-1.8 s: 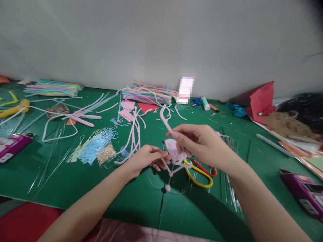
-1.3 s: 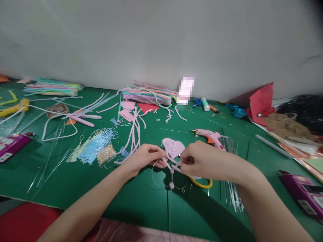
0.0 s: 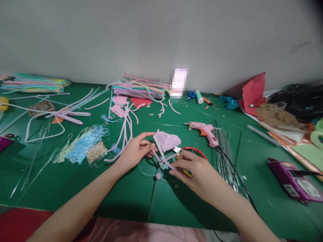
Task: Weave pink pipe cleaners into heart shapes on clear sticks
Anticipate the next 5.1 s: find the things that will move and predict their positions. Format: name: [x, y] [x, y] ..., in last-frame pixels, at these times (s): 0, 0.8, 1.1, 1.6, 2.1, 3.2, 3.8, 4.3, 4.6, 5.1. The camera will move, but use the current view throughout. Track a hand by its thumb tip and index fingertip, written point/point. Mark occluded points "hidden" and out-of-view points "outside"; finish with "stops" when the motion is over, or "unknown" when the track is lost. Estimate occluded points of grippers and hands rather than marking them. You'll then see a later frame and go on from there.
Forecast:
pink woven heart on clear stick frame: [165, 152] [165, 152] [165, 152] [164, 152] [166, 152] [165, 150] [162, 145] [161, 143] [159, 145] [159, 146]
long pink pipe cleaner: [162, 155] [158, 153] [158, 152] [161, 148] [163, 144] [165, 135] [162, 138] [163, 137] [156, 137] [146, 145]
left hand: [156, 145]/[157, 135] [157, 145]/[157, 136] [158, 145]/[159, 136] [156, 144]/[158, 136] [157, 143]/[157, 135] [164, 167]/[153, 132] [162, 159]/[149, 127] [162, 155]/[150, 128] [158, 147]/[150, 129] [157, 150]/[149, 127]
right hand: [172, 170]/[170, 171] [178, 159]/[171, 159] [173, 159]/[169, 158] [175, 160]/[169, 158] [181, 151]/[173, 152] [181, 140]/[182, 137] [164, 151]/[161, 155] [161, 148]/[162, 152] [161, 146]/[161, 154] [159, 149]/[162, 155]

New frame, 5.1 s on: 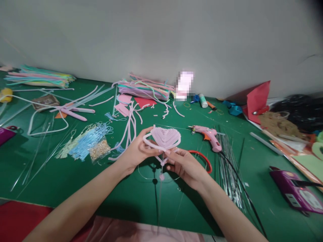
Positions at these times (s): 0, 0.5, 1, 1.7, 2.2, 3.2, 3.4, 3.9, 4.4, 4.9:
pink woven heart on clear stick frame: [165, 147] [165, 149] [166, 152] [168, 154] [161, 162] [165, 164] [165, 163] [168, 156] [172, 147] [169, 148]
long pink pipe cleaner: [152, 145] [147, 151] [147, 151] [145, 157] [139, 175] [147, 154] [146, 149] [148, 147] [157, 143] [157, 145]
left hand: [164, 151]/[155, 128] [166, 156]/[155, 128] [167, 158]/[157, 129] [149, 125]/[160, 131] [157, 137]/[151, 142] [139, 122]/[135, 127] [133, 117]/[129, 124] [134, 115]/[136, 119] [170, 153]/[168, 151] [172, 154]/[168, 153]
right hand: [166, 151]/[168, 157] [163, 154]/[163, 155] [162, 157]/[164, 159] [165, 159]/[166, 163] [157, 170]/[159, 171] [162, 174]/[163, 175] [161, 173]/[163, 173] [165, 164]/[166, 165] [173, 152]/[172, 153] [172, 153]/[169, 152]

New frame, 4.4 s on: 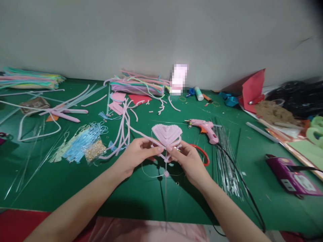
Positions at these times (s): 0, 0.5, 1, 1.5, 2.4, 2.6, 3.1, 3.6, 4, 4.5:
long pink pipe cleaner: [152, 140] [151, 141] [153, 141] [151, 142] [150, 140] [151, 141] [151, 141] [150, 140] [152, 141] [157, 145]
left hand: [165, 148]/[163, 147] [167, 150]/[163, 149] [166, 147]/[163, 147] [167, 154]/[163, 153] [166, 149]/[164, 148] [167, 149]/[164, 151] [167, 150]/[164, 152] [166, 148]/[163, 151] [165, 148]/[163, 153] [169, 152]/[166, 156]
right hand: [167, 147]/[167, 148] [167, 148]/[165, 148] [168, 148]/[166, 146] [163, 151]/[165, 153] [171, 145]/[169, 149] [168, 147]/[167, 151] [167, 148]/[167, 149] [183, 138]/[174, 144] [176, 144]/[174, 141] [179, 143]/[182, 141]

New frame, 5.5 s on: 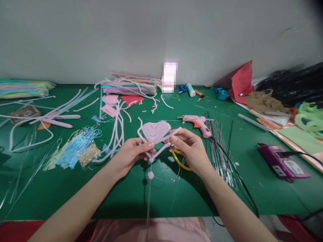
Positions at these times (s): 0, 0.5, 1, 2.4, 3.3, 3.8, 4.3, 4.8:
pink woven heart on clear stick frame: [155, 141] [158, 143] [155, 142] [158, 144] [159, 147] [159, 149] [157, 150] [157, 151]
long pink pipe cleaner: [148, 144] [150, 145] [148, 144] [145, 141] [148, 140] [146, 139] [143, 137] [143, 135]
left hand: [157, 145]/[154, 150] [160, 148]/[157, 152] [158, 146]/[155, 150] [155, 147]/[152, 150] [154, 145]/[151, 149] [151, 146]/[149, 145] [150, 142]/[146, 140] [149, 141]/[145, 133]
right hand: [171, 138]/[169, 136] [170, 137]/[172, 138] [168, 137]/[169, 133] [155, 151]/[154, 151] [154, 152]/[154, 151] [154, 151]/[155, 152] [152, 154]/[154, 152] [150, 153]/[153, 152]

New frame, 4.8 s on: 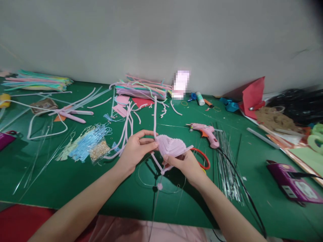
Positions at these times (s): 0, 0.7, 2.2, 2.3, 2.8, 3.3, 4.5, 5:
pink woven heart on clear stick frame: [168, 155] [168, 154] [164, 142] [164, 143] [164, 144] [164, 144] [165, 147] [165, 146]
long pink pipe cleaner: [155, 138] [157, 137] [148, 135] [147, 136] [148, 137] [148, 136] [150, 136] [150, 134]
left hand: [162, 144]/[157, 136] [152, 135]/[157, 138] [163, 146]/[162, 145] [164, 147]/[162, 146] [163, 147]/[161, 149] [162, 145]/[161, 144] [158, 143]/[155, 146] [159, 141]/[154, 145]
right hand: [162, 156]/[163, 155] [163, 156]/[164, 157] [163, 144]/[162, 147] [163, 144]/[161, 148] [161, 149]/[160, 151] stops

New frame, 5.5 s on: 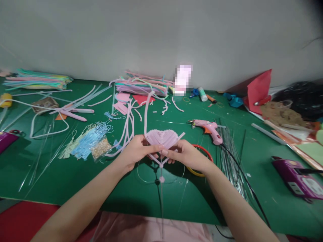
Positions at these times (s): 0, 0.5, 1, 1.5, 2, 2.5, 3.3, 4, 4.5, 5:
pink woven heart on clear stick frame: [163, 146] [161, 146] [160, 146] [162, 146] [161, 140] [161, 135] [163, 142] [163, 143] [160, 148] [162, 148]
left hand: [167, 148]/[162, 145] [168, 150]/[166, 150] [169, 152]/[165, 149] [169, 151]/[165, 150] [164, 142]/[162, 145] [160, 135]/[158, 138] [165, 146]/[163, 144] stops
right hand: [162, 155]/[158, 154] [168, 148]/[167, 148] [168, 144]/[166, 142] [180, 134]/[178, 138] [182, 135]/[182, 141] [167, 145]/[164, 145] [160, 151]/[160, 152] [170, 140]/[169, 142] [170, 139]/[169, 139] [167, 144]/[165, 144]

